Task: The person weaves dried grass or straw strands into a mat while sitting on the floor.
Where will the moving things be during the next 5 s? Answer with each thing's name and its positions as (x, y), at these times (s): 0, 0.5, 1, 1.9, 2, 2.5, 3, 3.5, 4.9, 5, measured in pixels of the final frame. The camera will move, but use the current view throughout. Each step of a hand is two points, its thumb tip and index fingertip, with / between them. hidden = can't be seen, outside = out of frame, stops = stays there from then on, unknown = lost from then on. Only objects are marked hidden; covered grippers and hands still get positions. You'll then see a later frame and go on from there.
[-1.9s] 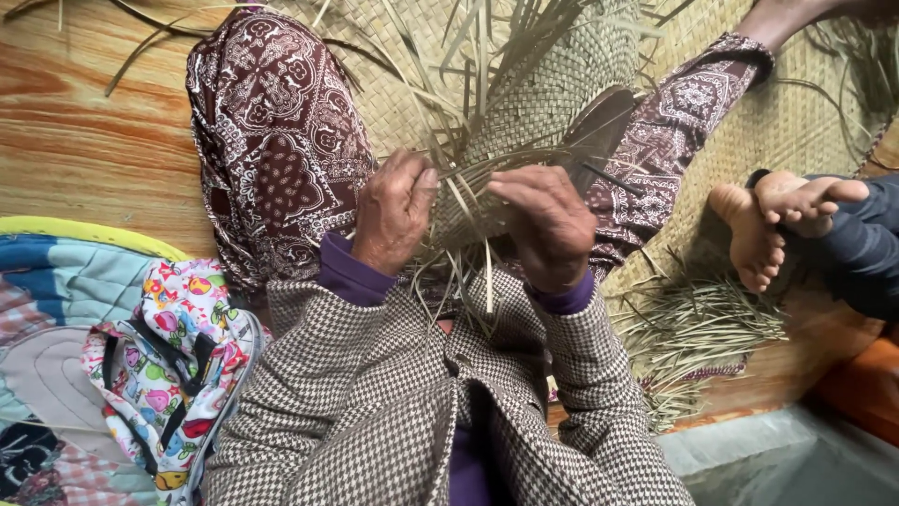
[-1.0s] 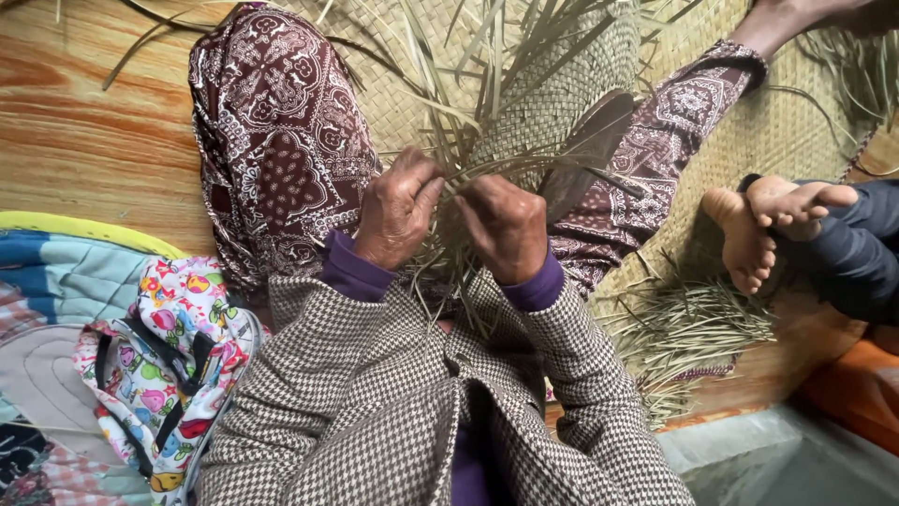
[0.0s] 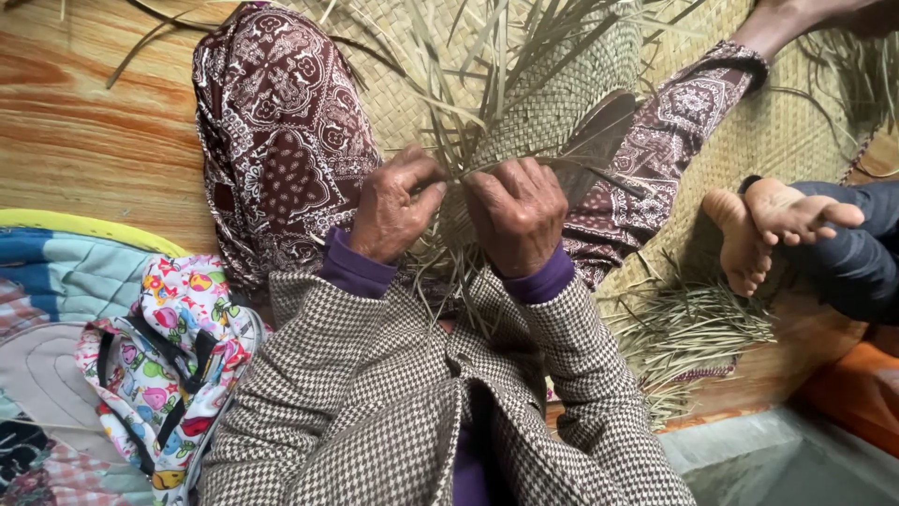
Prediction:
left hand: (441, 185)/(444, 184) (438, 181)/(445, 187) (445, 179)/(441, 184) (444, 173)/(436, 179) (446, 176)/(440, 181) (442, 173)/(441, 180) (442, 175)/(449, 175) (442, 171)/(445, 181) (455, 171)/(459, 166) (453, 170)/(457, 171)
right hand: (471, 177)/(473, 185) (472, 160)/(480, 176) (479, 160)/(487, 171) (521, 168)/(517, 186) (506, 172)/(506, 188) (461, 180)/(459, 172) (455, 165)/(450, 163) (467, 197)/(464, 189) (475, 201)/(466, 190) (475, 194)/(469, 185)

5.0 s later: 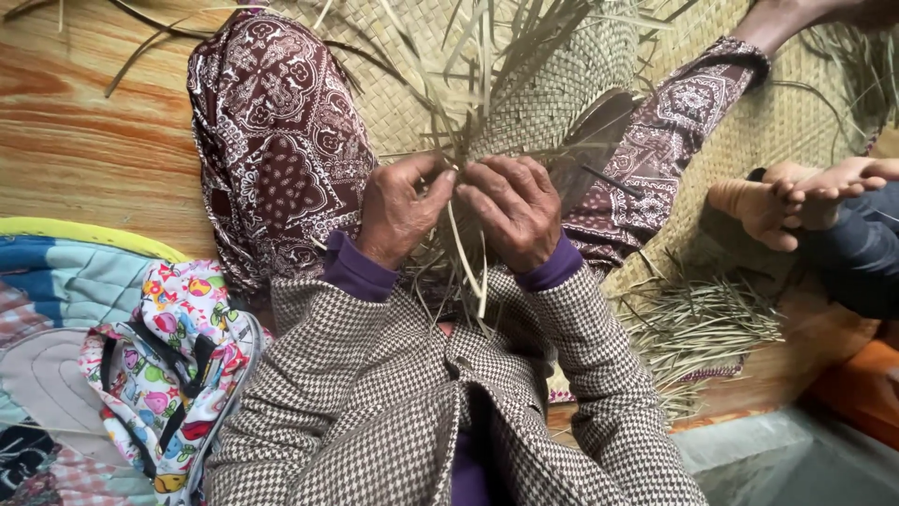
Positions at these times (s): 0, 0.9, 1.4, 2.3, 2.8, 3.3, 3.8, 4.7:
left hand: (446, 172)/(451, 174) (438, 166)/(442, 167) (460, 162)/(444, 150) (449, 173)/(442, 172) (464, 177)/(443, 186) (384, 161)/(408, 152) (364, 163)/(376, 148) (433, 166)/(441, 173)
right hand: (467, 196)/(462, 187) (457, 197)/(468, 195) (450, 248)/(459, 247) (473, 180)/(478, 185) (504, 195)/(505, 175) (477, 186)/(460, 160) (466, 201)/(454, 156) (471, 278)/(464, 269)

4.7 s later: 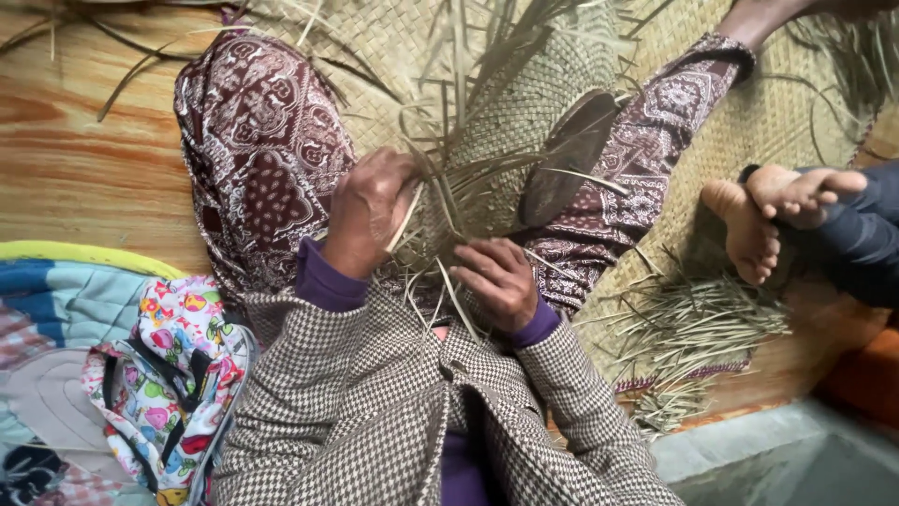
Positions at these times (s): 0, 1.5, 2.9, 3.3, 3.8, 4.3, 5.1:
partly woven straw piece on a round wooden form: (523, 126) (544, 126) (556, 125) (545, 116) (541, 119) stops
left hand: (414, 172)/(422, 179) (438, 177)/(433, 185) (475, 204)/(472, 215) (475, 204)/(469, 211) (479, 190)/(475, 191) (483, 193)/(481, 192) (467, 190)/(465, 191)
right hand: (461, 280)/(454, 271) (550, 232)/(556, 232) (608, 147)/(591, 158) (608, 136)/(596, 147) (599, 137)/(588, 147) (601, 137)/(589, 147) (597, 142)/(584, 152)

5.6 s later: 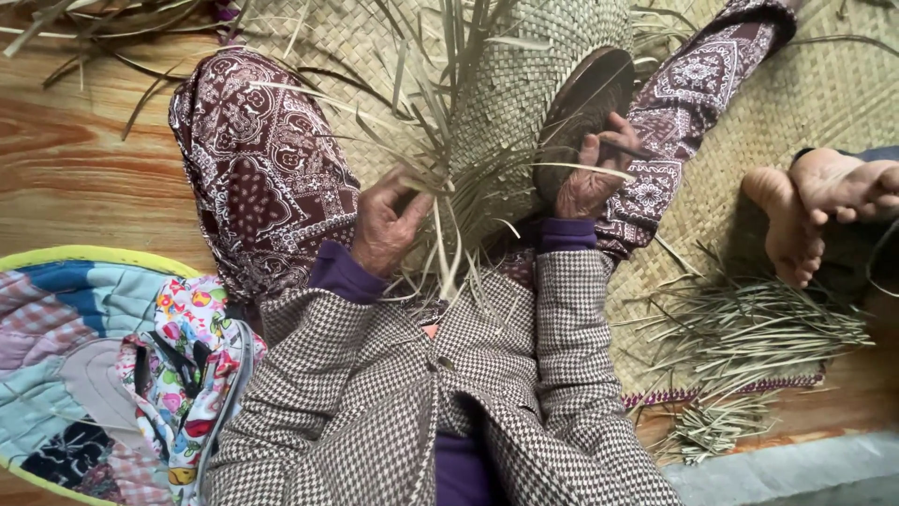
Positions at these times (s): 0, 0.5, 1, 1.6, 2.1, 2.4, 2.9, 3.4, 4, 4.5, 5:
right hand: (590, 132)/(588, 144) (547, 243)/(536, 234) (443, 217)/(445, 219) (451, 211)/(462, 213) (463, 213)/(467, 213) (520, 243)/(521, 241) (611, 245)/(608, 250) (466, 211)/(469, 213) (475, 217)/(482, 219) (601, 263)/(599, 261) (616, 253)/(613, 255)

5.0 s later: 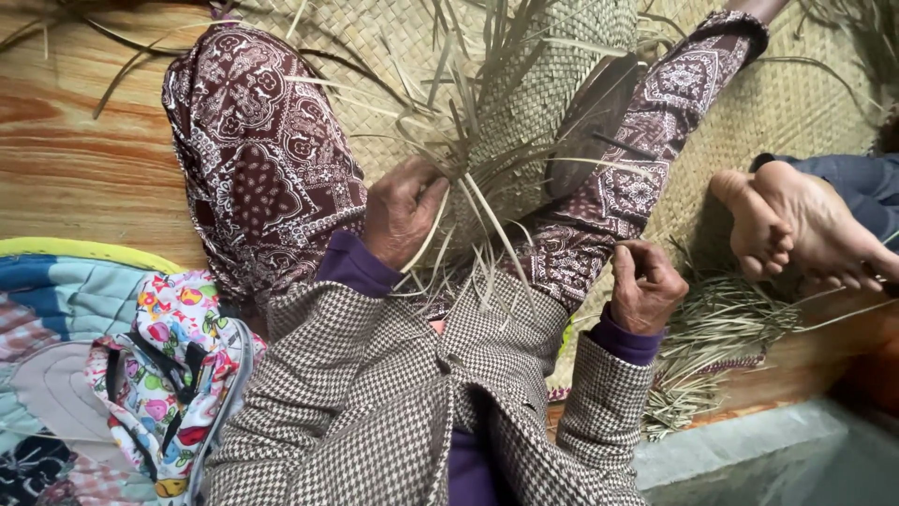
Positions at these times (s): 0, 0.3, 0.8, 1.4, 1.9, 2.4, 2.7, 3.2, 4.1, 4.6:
right hand: (620, 245)/(618, 246) (589, 224)/(587, 219) (452, 219)/(477, 225) (475, 178)/(479, 184) (474, 169)/(484, 174) (495, 152)/(502, 161) (593, 117)/(599, 127) (478, 190)/(472, 184) (457, 181)/(457, 177) (471, 197)/(468, 197)

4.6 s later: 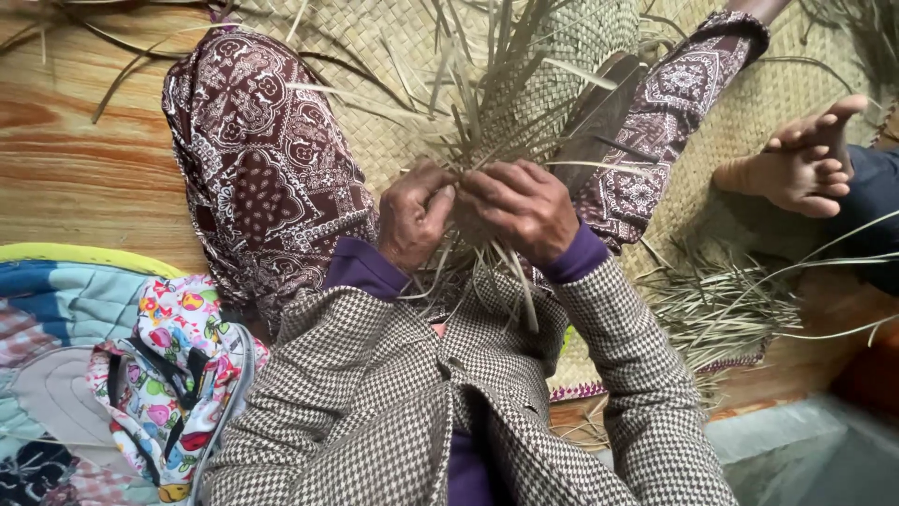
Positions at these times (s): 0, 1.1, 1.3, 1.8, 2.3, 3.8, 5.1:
left hand: (451, 186)/(458, 185) (458, 179)/(461, 181) (470, 179)/(466, 184) (463, 176)/(464, 182) (468, 173)/(465, 177) (476, 168)/(447, 187) (486, 192)/(476, 176)
right hand: (470, 199)/(467, 198) (473, 179)/(470, 176) (465, 169)/(463, 168) (489, 197)/(483, 191) (481, 176)/(486, 174) (490, 180)/(473, 165) (491, 186)/(471, 163)

